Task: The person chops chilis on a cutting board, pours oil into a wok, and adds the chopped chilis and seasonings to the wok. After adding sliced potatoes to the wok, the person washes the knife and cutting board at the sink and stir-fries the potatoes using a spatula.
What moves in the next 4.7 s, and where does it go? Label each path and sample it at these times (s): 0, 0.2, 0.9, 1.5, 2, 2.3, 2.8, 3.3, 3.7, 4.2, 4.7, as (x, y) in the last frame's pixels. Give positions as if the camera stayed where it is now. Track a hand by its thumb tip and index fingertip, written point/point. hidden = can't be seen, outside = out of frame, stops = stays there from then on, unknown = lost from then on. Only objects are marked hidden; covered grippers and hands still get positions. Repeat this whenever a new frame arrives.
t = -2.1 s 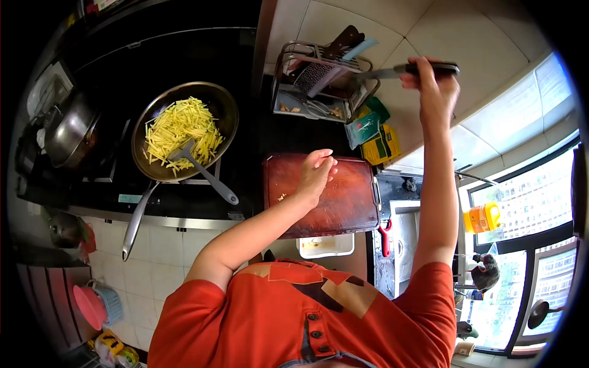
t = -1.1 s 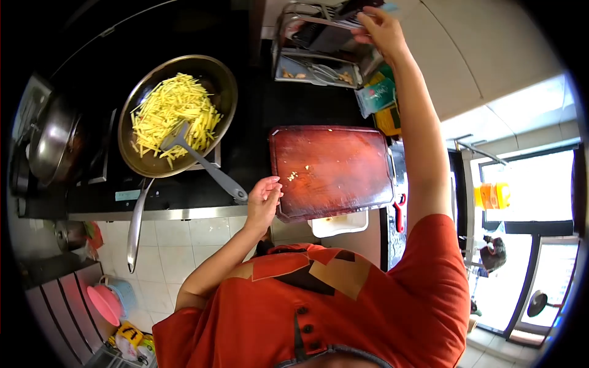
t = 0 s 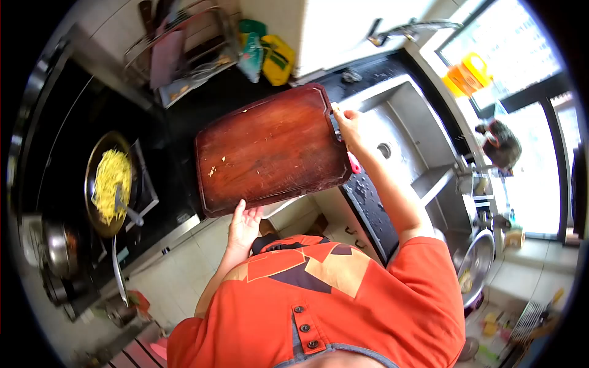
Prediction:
reddish-brown wooden cutting board: (271, 150) (314, 142) (413, 167) (410, 161) (408, 161) (408, 159) (411, 157) (412, 140) (423, 145) (438, 130) (435, 130)
left hand: (242, 200)/(247, 197) (267, 176)/(270, 170) (384, 140)/(383, 139) (428, 141)/(422, 129) (473, 156)/(469, 157) (470, 154)/(464, 159) (449, 132)/(448, 138) (407, 85)/(410, 89) (411, 99)/(414, 102) (413, 109)/(415, 112) (434, 162)/(427, 146)
right hand: (335, 108)/(340, 120) (399, 133)/(397, 145) (468, 196)/(462, 198) (451, 186)/(446, 184) (454, 186)/(449, 184) (455, 186)/(449, 183) (457, 174)/(451, 171) (459, 151)/(454, 150) (467, 150)/(462, 149) (471, 121)/(468, 124) (471, 125)/(469, 128)

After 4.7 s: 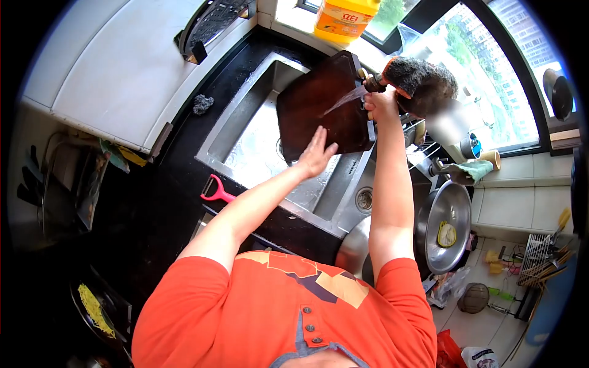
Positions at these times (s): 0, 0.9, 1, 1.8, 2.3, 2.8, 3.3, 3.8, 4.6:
reddish-brown wooden cutting board: (322, 109) (335, 142) (334, 142) (257, 126) (270, 168) (271, 163) (315, 155) (350, 156) (225, 56)
left hand: (337, 149)/(323, 130) (346, 187)/(339, 157) (347, 195)/(341, 160) (270, 133)/(270, 130) (236, 163)/(235, 158) (249, 150)/(246, 146) (313, 133)/(307, 128) (271, 141)/(252, 147) (125, 141)/(107, 128)
right hand: (367, 78)/(366, 83) (379, 165)/(367, 173) (376, 166)/(363, 175) (264, 156)/(265, 150) (345, 121)/(347, 112) (295, 159)/(312, 145) (339, 156)/(339, 152) (438, 196)/(436, 184) outside

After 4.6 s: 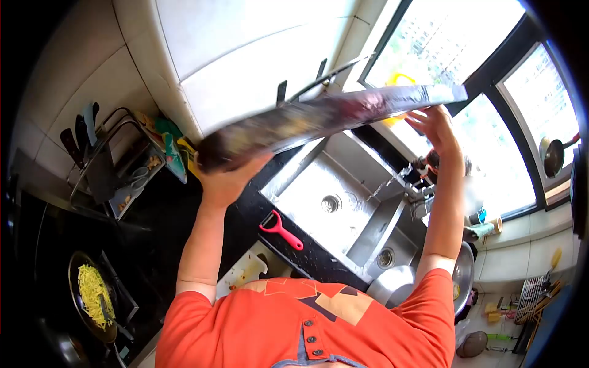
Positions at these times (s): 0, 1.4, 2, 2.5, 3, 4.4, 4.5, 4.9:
reddish-brown wooden cutting board: (322, 118) (302, 71) (298, 67) stops
grey spatula: (110, 317) (110, 317) (110, 317) (110, 317) (94, 321) (87, 316) (89, 330) (96, 340)
pile of potato strips: (93, 294) (93, 294) (93, 294) (93, 294) (93, 294) (95, 308) (92, 318) (90, 322)
left hand: (263, 156)/(249, 137) (280, 103)/(258, 83) (269, 273)/(256, 250) (186, 349)/(183, 341) outside outside stops
right hand: (427, 102)/(421, 95) (336, 43)/(356, 31) (266, 91)/(283, 57) (141, 349)/(132, 341) (96, 338)/(96, 334) (90, 328)/(89, 325) (91, 343)/(90, 340) (101, 356)/(102, 355)

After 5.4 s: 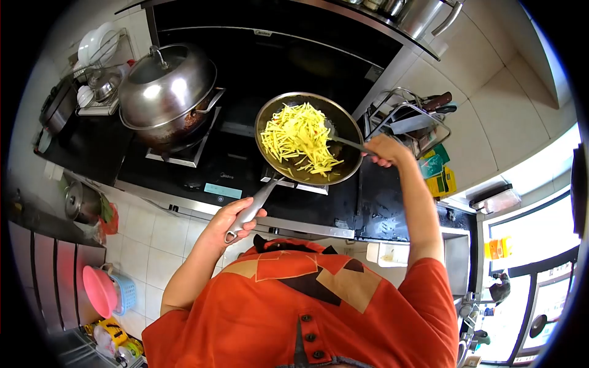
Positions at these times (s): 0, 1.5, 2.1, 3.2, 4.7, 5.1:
grey spatula: (348, 143) (323, 133) (352, 165) (343, 125) (338, 159) (338, 144)
right hand: (368, 147)/(368, 156) (346, 147)/(345, 147) (385, 174)/(382, 170) (360, 144)/(363, 141) (372, 175)/(370, 171) (373, 158)/(373, 159)

